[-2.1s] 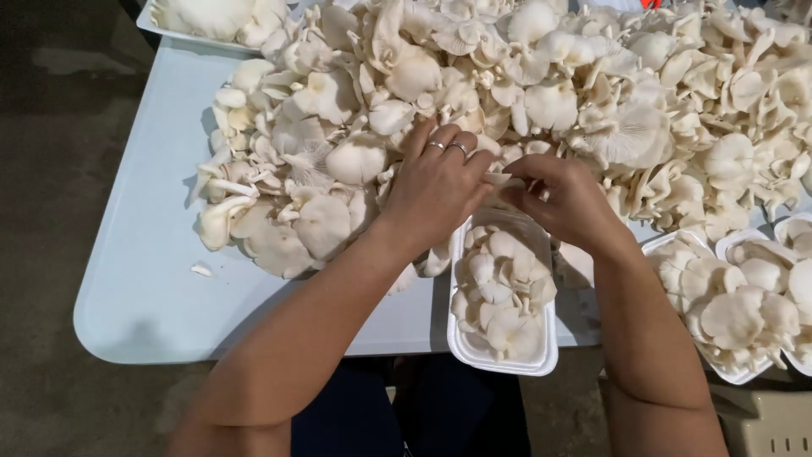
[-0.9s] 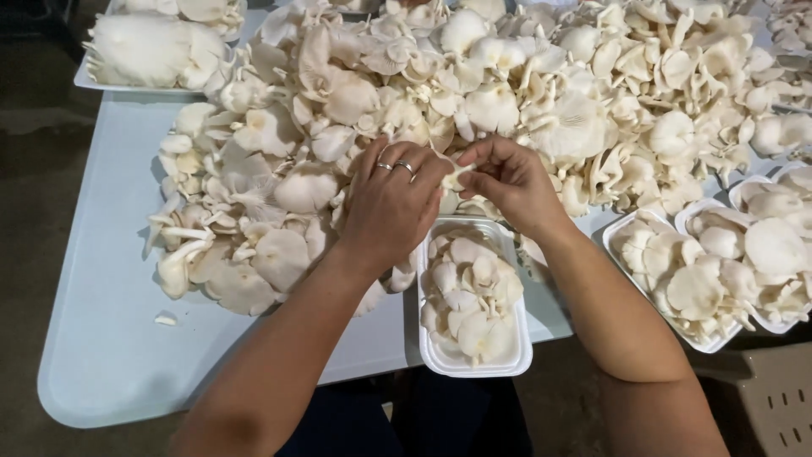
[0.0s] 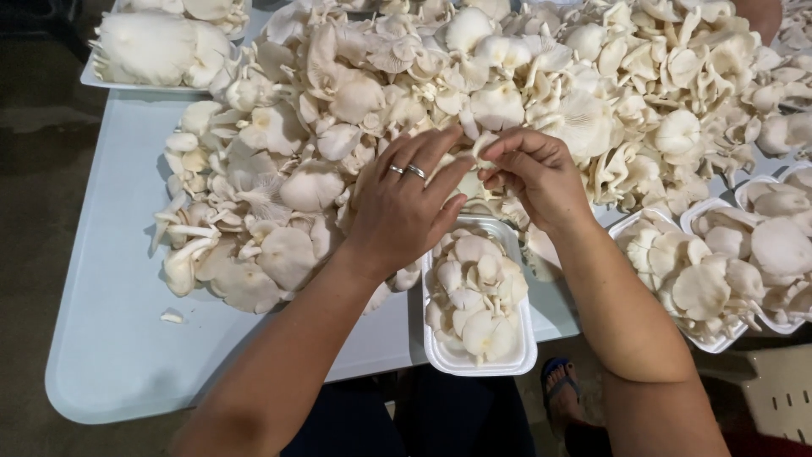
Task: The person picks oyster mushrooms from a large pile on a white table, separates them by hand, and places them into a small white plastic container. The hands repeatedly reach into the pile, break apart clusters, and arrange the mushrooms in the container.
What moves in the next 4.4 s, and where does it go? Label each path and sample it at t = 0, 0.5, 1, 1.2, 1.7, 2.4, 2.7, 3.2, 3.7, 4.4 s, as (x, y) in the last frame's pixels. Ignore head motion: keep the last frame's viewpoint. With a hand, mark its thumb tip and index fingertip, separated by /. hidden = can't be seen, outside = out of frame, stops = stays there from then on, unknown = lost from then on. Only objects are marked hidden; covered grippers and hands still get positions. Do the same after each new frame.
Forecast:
small cream oyster mushroom: (477, 155) (479, 160) (474, 164) (477, 162) (477, 165) (477, 166) (475, 180) stops
left hand: (466, 190)/(469, 160) (474, 195)/(469, 179) (469, 195)/(466, 180) (468, 195)/(471, 176) (476, 200)/(476, 178) (473, 196)/(467, 174) (473, 192)/(460, 177) (453, 190)/(453, 195) (449, 192)/(474, 174) (451, 183)/(460, 190)
right hand: (494, 152)/(490, 153) (499, 153)/(489, 148) (495, 159)/(485, 156) (497, 161)/(485, 156) (496, 161)/(485, 156) (492, 164)/(482, 160) (487, 173)/(479, 170) (504, 160)/(505, 149) (585, 111)/(694, 67) (574, 114)/(626, 58)

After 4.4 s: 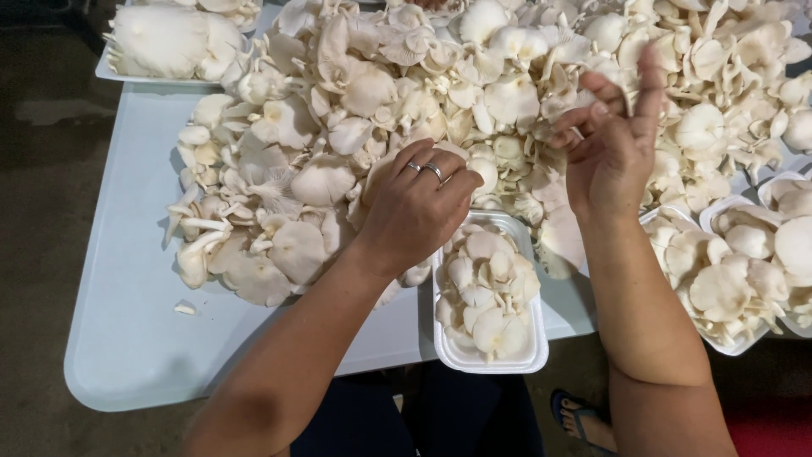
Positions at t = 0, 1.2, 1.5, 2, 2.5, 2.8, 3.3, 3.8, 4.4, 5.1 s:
small cream oyster mushroom: (482, 175) (478, 167) (470, 181) (479, 214) (497, 242) (523, 280) (521, 284) (513, 289) stops
left hand: (462, 179)/(471, 186) (474, 190)/(473, 150) (471, 191)/(478, 164) (477, 202)/(485, 188) (491, 232)/(498, 228) (520, 280)/(525, 276) (507, 293)/(510, 290) (509, 292)/(509, 295) (446, 168)/(459, 158) (458, 185)/(466, 165)
right hand: (591, 108)/(648, 48) (485, 173)/(482, 162) (466, 197)/(469, 181) (482, 213)/(478, 185) (501, 175)/(492, 157) (502, 175)/(491, 163) (500, 173)/(490, 164) (507, 143)/(503, 134) (502, 159)/(489, 147) (489, 151)/(485, 142)

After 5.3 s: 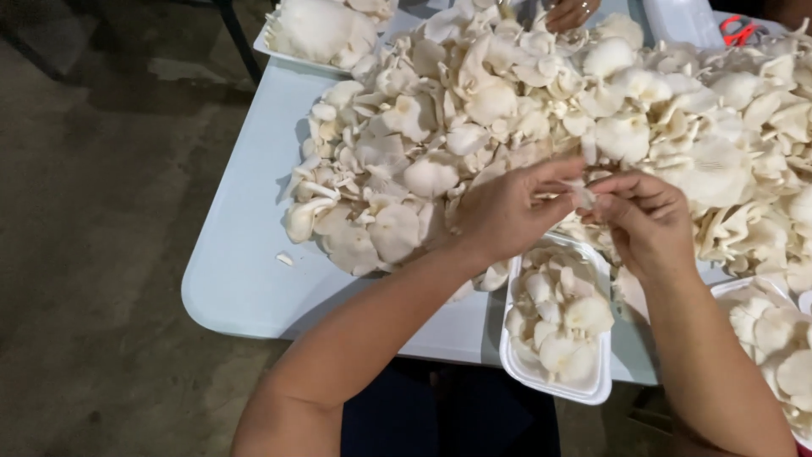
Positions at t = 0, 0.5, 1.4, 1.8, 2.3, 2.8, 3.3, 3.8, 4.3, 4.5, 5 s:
tiny white oyster mushroom: (579, 193) (576, 197) (580, 204) (573, 197) (587, 192) (581, 197) (583, 209) (579, 204) (602, 234) (632, 292) (602, 285)
left hand: (585, 197)/(584, 164) (580, 199)/(582, 184) (574, 213)/(594, 183) (574, 211)/(585, 187) (597, 189)/(569, 213) (588, 211)/(591, 175) (583, 212)/(586, 204) (583, 212)/(593, 190) (596, 239)/(611, 232) (627, 289)/(644, 282) (606, 285)/(620, 282)
right hand: (596, 203)/(596, 187) (579, 210)/(592, 199) (570, 217)/(580, 198) (572, 217)/(582, 188) (591, 200)/(601, 188) (582, 212)/(593, 198) (611, 185)/(606, 183) (601, 188)/(598, 187) (615, 180)/(611, 178) (617, 181)/(614, 181) (631, 173)/(626, 173)

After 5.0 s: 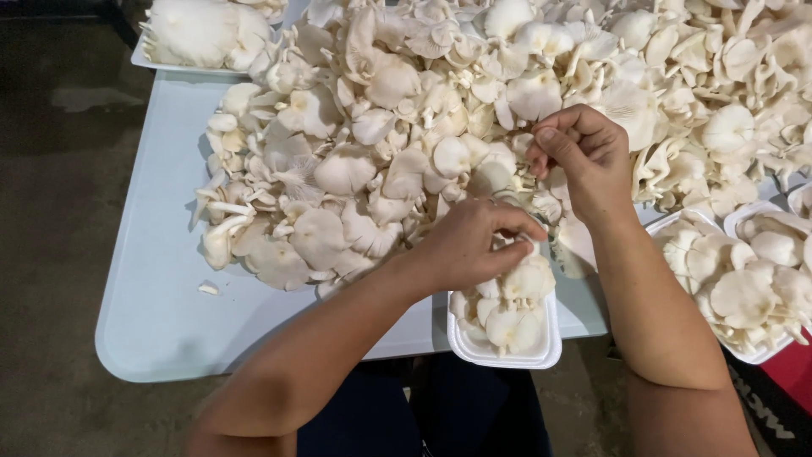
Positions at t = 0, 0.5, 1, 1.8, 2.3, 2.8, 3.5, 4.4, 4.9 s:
tiny white oyster mushroom: (529, 249) (534, 257) (536, 265) hidden hidden hidden hidden hidden hidden
round white oyster mushroom: hidden hidden hidden hidden hidden hidden (502, 152) (523, 263) (513, 269)
left hand: (531, 248)/(545, 242) (532, 257)/(531, 260) (536, 271)/(532, 274) (503, 187)/(500, 196) (481, 161)/(457, 191) (488, 179)/(489, 179) (489, 173)/(485, 132) (529, 271)/(530, 275) (476, 163)/(456, 125)
right hand: (540, 130)/(537, 131) (539, 132)/(535, 131) (538, 129)/(527, 134) (540, 164)/(533, 154) (563, 153)/(546, 151) (560, 137)/(555, 123) (522, 153)/(528, 140) (542, 133)/(538, 137) (538, 134)/(532, 134)

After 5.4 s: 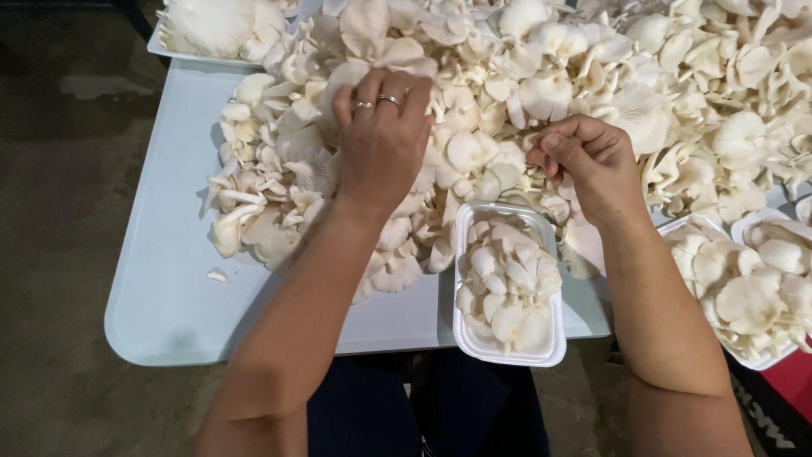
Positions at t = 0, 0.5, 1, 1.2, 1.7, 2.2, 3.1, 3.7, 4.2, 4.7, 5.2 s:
large beige oyster mushroom cluster: (379, 51) (387, 64) (393, 62) (396, 58) (393, 70) stops
smooth pale oyster mushroom cap: (345, 79) (368, 75) (363, 72) (373, 87) (397, 125) stops
small white oyster mushroom cluster: hidden hidden hidden (439, 85) (503, 138) (508, 134) (506, 139) (511, 141) (528, 155) hidden hidden
small oyster mushroom piece: hidden hidden hidden hidden hidden hidden hidden (495, 152) (490, 192) (506, 204) (527, 228)
left hand: (428, 120)/(426, 84) (451, 126)/(431, 81) (417, 91)/(410, 64) (425, 86)/(416, 67) (489, 153)/(491, 130) (482, 151)/(494, 140) (476, 152)/(481, 148) (491, 162)/(486, 153) (499, 197)/(495, 209) (489, 194)/(492, 200) (514, 223)/(524, 218)
right hand: (546, 137)/(539, 142) (543, 139)/(534, 144) (536, 142)/(530, 146) (539, 142)/(533, 147) (500, 162)/(502, 139) (510, 161)/(511, 136) (518, 162)/(512, 133) (526, 151)/(517, 135) (545, 167)/(545, 136) (522, 209)/(508, 204) (549, 238)/(531, 240)

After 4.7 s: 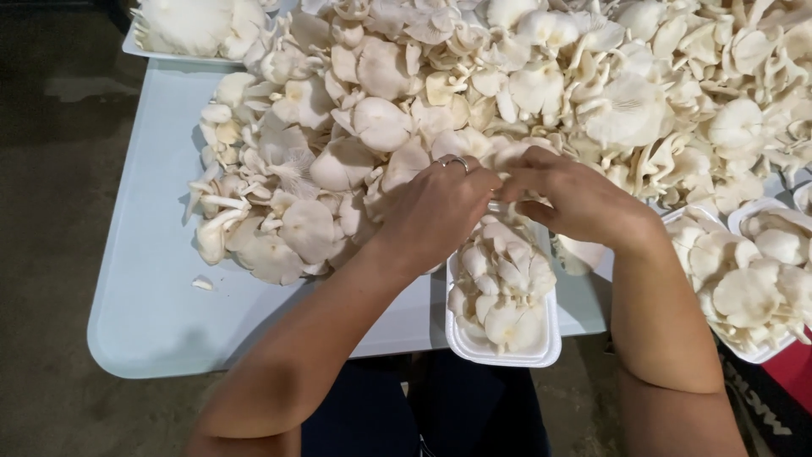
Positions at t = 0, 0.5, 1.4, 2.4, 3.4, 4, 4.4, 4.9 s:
small oyster mushroom piece: (497, 203) (519, 227) (494, 199) (489, 176) (521, 234) hidden hidden hidden
left hand: (479, 193)/(482, 198) (505, 222)/(515, 217) (469, 193)/(490, 185) (483, 189)/(494, 168) (524, 228)/(492, 256) (554, 291)/(569, 261) (554, 258)/(571, 225) (481, 147)/(461, 99)
right hand: (514, 206)/(500, 201) (542, 237)/(524, 239) (546, 175)/(543, 173) (532, 162)/(535, 155) (542, 153)/(545, 155) (565, 129)/(565, 139) (554, 132)/(555, 140) (537, 143)/(540, 147)

